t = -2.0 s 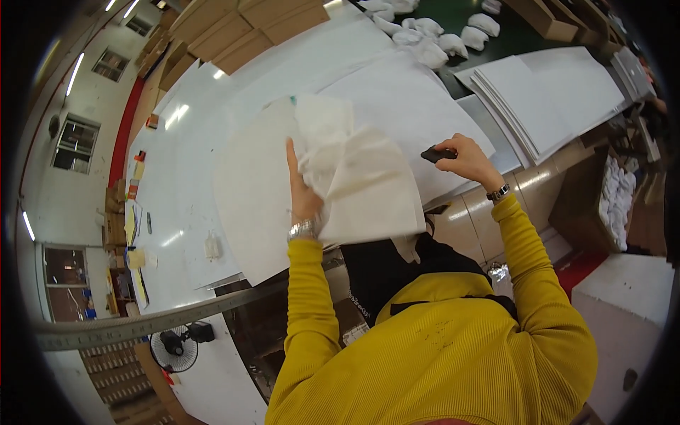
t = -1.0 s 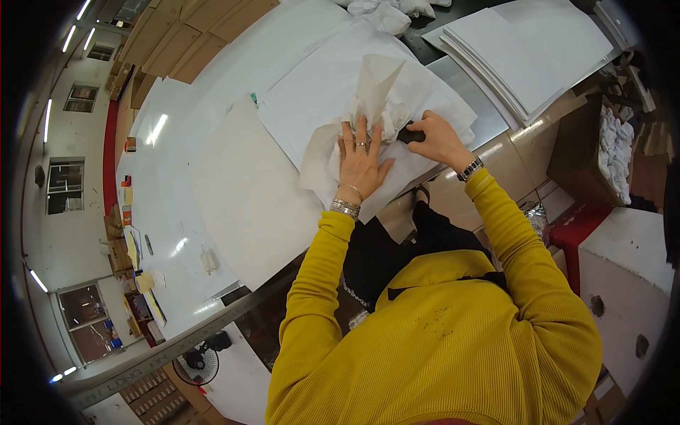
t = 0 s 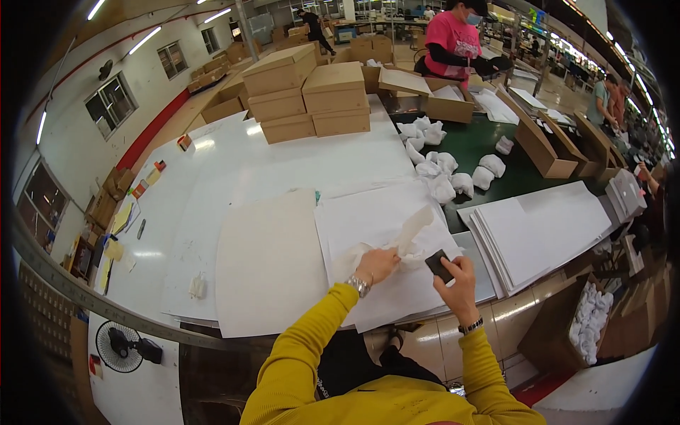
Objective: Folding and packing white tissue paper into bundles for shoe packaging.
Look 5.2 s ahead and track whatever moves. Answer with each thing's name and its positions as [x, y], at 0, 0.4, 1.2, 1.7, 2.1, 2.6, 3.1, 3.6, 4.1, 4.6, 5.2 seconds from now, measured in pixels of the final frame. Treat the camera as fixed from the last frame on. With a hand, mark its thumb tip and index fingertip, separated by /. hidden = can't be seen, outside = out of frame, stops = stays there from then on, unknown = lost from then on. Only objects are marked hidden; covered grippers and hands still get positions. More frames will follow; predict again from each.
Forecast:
small dark rectangular pad: [440, 266] [432, 277] [418, 297] stops
tissue paper for a stuffing bundle: [395, 246] [396, 254] [393, 267] [393, 263] [381, 248] [405, 279] [379, 329] [384, 345] [380, 328] [415, 286] [388, 327]
left hand: [397, 263]/[393, 259] [391, 254]/[388, 256] [390, 281]/[387, 261] [387, 276]/[387, 255] [394, 267]/[392, 242] [406, 291]/[406, 267] [374, 322]/[384, 307] [377, 325]/[384, 312] [376, 299]/[388, 294] [397, 294]/[408, 271] [388, 313]/[384, 289]
right hand: [438, 278]/[444, 262] [403, 285]/[394, 263] [409, 270]/[395, 257] [407, 270]/[393, 253] [389, 243]/[386, 233] [414, 266]/[407, 256] [379, 329]/[375, 299] [390, 333]/[375, 304] [377, 343]/[368, 332] [404, 303]/[429, 257] [385, 330]/[381, 316]

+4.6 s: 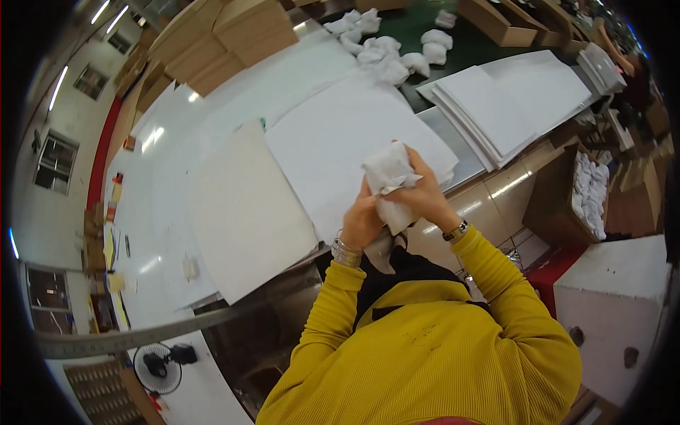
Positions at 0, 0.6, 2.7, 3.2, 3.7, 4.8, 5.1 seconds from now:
small dark rectangular pad: [399, 191] [399, 191] [399, 191] [375, 167] [250, 242] [310, 204] [385, 170]
tissue paper for a stuffing bundle: [390, 178] [375, 232] [405, 47] hidden hidden hidden hidden
tissue paper for a stuffing bundle: hidden hidden [244, 211] [244, 211] [240, 234] [319, 247] [276, 168]
left hand: [370, 193]/[376, 164] [373, 217]/[361, 192] [316, 217]/[305, 207] [259, 229]/[230, 227] [257, 239]/[222, 236] [301, 230]/[295, 220] [263, 169]/[250, 157]
right hand: [382, 201]/[394, 143] [374, 237]/[363, 222] [399, 138]/[395, 129] [380, 183]/[376, 164] [259, 247]/[256, 240] [317, 207]/[313, 204] [387, 178]/[388, 166]

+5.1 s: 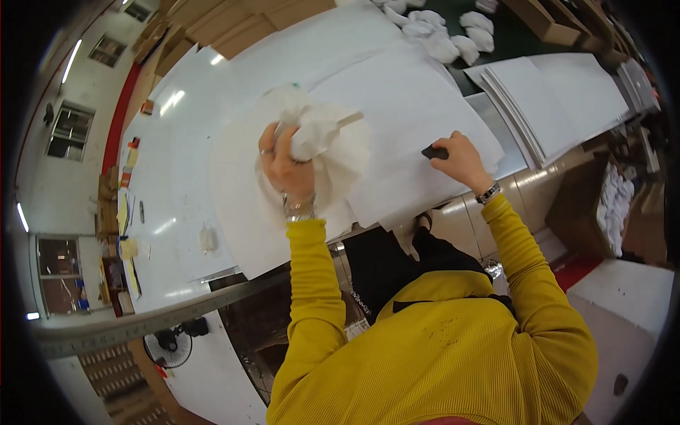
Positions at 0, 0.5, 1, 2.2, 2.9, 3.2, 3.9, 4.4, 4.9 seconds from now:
small dark rectangular pad: [435, 153] [432, 158] [442, 152] [431, 147] [456, 165] stops
tissue paper for a stuffing bundle: [316, 138] [407, 124] [383, 114] [399, 116] [391, 147] [401, 146] [398, 148] [383, 133] [382, 102]
left hand: [302, 139]/[289, 124] [409, 149]/[399, 142] [385, 138]/[389, 133] [416, 160]/[407, 144] [380, 142]/[385, 144] [330, 118]/[326, 106] [399, 161]/[388, 138] [395, 151]/[386, 128] [378, 109]/[362, 88]
right hand: [435, 161]/[436, 149] [428, 168]/[428, 156] [440, 165]/[441, 153] [432, 156]/[435, 146] [412, 156]/[392, 143] [413, 148]/[395, 135] [423, 148]/[402, 138] [381, 117]/[387, 112] [419, 105]/[421, 102]

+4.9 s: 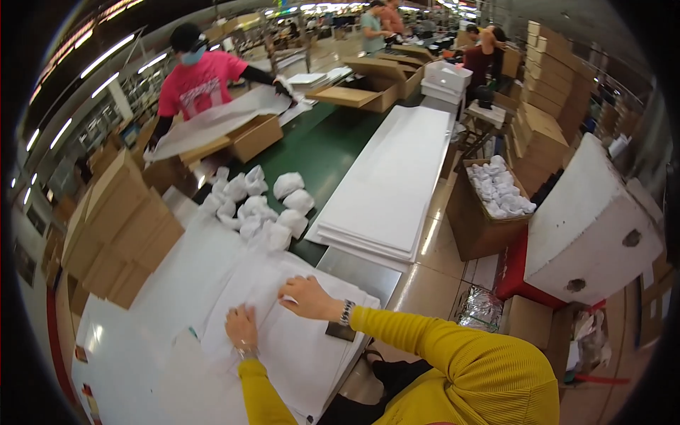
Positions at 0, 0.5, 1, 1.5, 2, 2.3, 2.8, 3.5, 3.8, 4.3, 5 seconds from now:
tissue paper for a stuffing bundle: [260, 308] [339, 370] [353, 393] [360, 398] [332, 387] [336, 374] [351, 381] [362, 397] [368, 403] [373, 392] [314, 174]
left hand: [261, 313]/[239, 302] [339, 375]/[333, 362] [320, 373]/[322, 359] [321, 373]/[329, 362] [309, 373]/[304, 365] [306, 385]/[309, 361] [346, 382]/[327, 368] [331, 381]/[337, 371] [334, 387]/[345, 377] [360, 395]/[347, 380] unknown
right hand: [284, 301]/[284, 297] [315, 356]/[309, 348] [351, 386]/[325, 379] [369, 393]/[330, 386] [348, 401]/[347, 395] [336, 388]/[316, 341] [343, 385]/[325, 367] [372, 406]/[336, 388] [380, 413]/[338, 395] [360, 395]/[351, 378] [356, 272]/[355, 244]

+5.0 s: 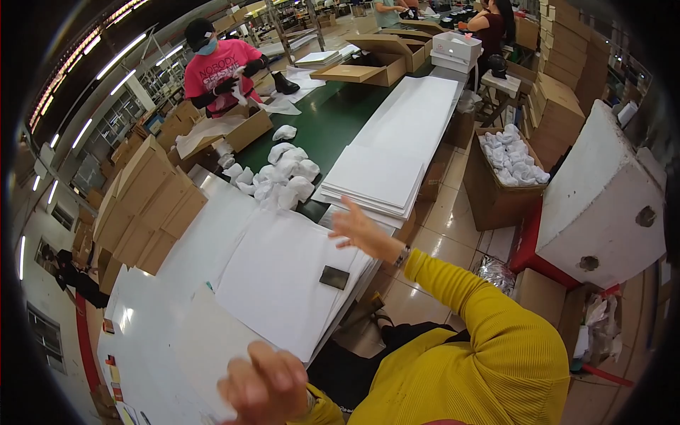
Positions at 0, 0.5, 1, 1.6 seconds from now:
left hand: outside/[245, 412] outside outside outside
right hand: [337, 222]/[344, 200] [353, 305]/[348, 288] [354, 305]/[349, 294] [352, 305]/[346, 293]

